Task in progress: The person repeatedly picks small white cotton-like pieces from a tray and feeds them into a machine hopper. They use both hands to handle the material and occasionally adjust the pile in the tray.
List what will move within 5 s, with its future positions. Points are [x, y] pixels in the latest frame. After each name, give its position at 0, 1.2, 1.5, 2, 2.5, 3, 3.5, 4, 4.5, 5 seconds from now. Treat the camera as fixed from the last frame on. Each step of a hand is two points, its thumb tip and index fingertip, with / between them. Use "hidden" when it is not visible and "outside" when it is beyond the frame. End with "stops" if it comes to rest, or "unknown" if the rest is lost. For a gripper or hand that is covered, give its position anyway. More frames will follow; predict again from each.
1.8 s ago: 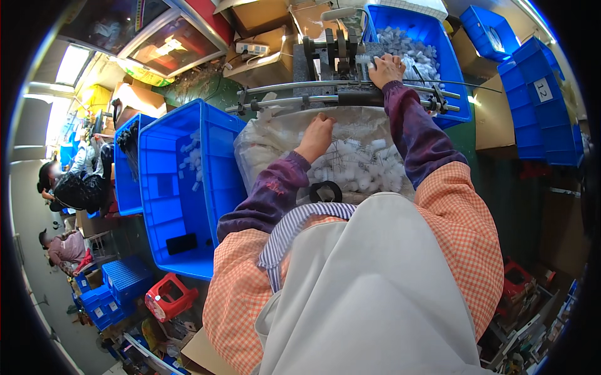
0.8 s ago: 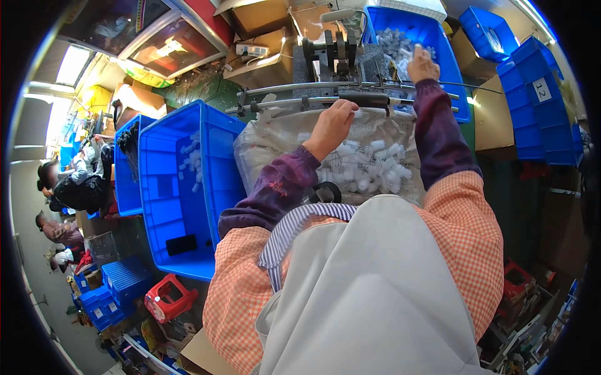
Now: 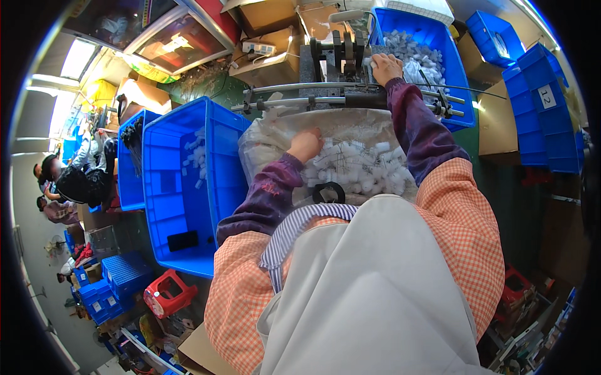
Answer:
sliding machine carriage with black grip: [367, 99] [335, 99] [361, 99] [371, 101] [367, 99] [366, 100] [366, 99] [334, 99] [368, 100] [368, 100]
small white wire-stem brush: [368, 61] [347, 61] [365, 62] hidden hidden hidden hidden hidden hidden hidden
small white wire-stem brush: [326, 142] [337, 124] [337, 123] [366, 104] [370, 61] [369, 61] [370, 62] [346, 60] [383, 62] hidden
small white wire-stem brush: hidden hidden hidden hidden hidden [329, 137] [320, 131] [335, 122] [340, 119] [360, 101]
left hand: [322, 141]/[317, 136] [333, 126]/[333, 120] [333, 124]/[331, 120] [361, 107]/[360, 101] [331, 147]/[324, 141] [327, 139]/[326, 132] [320, 137]/[316, 131] [329, 123]/[329, 119] [335, 121]/[335, 112] [357, 107]/[355, 95]
right hand: [374, 64]/[373, 61] [357, 67]/[361, 64] [376, 67]/[378, 64] [395, 81]/[392, 71] [375, 64]/[375, 62] [372, 63]/[372, 61] [378, 65]/[380, 62] [356, 66]/[360, 64] [385, 64]/[385, 62] [370, 104]/[360, 95]

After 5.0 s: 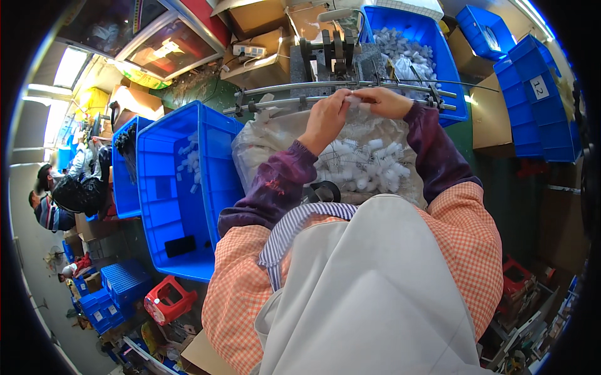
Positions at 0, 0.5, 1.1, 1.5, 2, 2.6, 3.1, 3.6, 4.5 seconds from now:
sliding machine carriage with black grip: [360, 97] [359, 97] [359, 97] [325, 98] [360, 98] stops
small white wire-stem brush: [352, 99] [359, 59] [361, 60] [336, 59] [376, 58] hidden hidden hidden hidden
small white wire-stem brush: hidden hidden [308, 145] [310, 129] [317, 116] [359, 73] [359, 59] [361, 60] [375, 60]
small white wire-stem brush: hidden hidden hidden hidden hidden hidden hidden [319, 145] [308, 136]
left hand: [349, 105]/[347, 94] [321, 153]/[313, 147] [301, 147]/[305, 142] [303, 138]/[309, 124] [320, 124]/[320, 111] [332, 120]/[320, 111] [322, 157]/[317, 152] [317, 144]/[315, 145] [307, 127]/[304, 123]
right hand: [362, 102]/[352, 94] [364, 62]/[362, 58] [367, 65]/[373, 63] [347, 65]/[351, 62] [380, 58]/[383, 57] [362, 78]/[358, 73] [363, 62]/[361, 58] [367, 66]/[372, 63] [381, 61]/[381, 58]

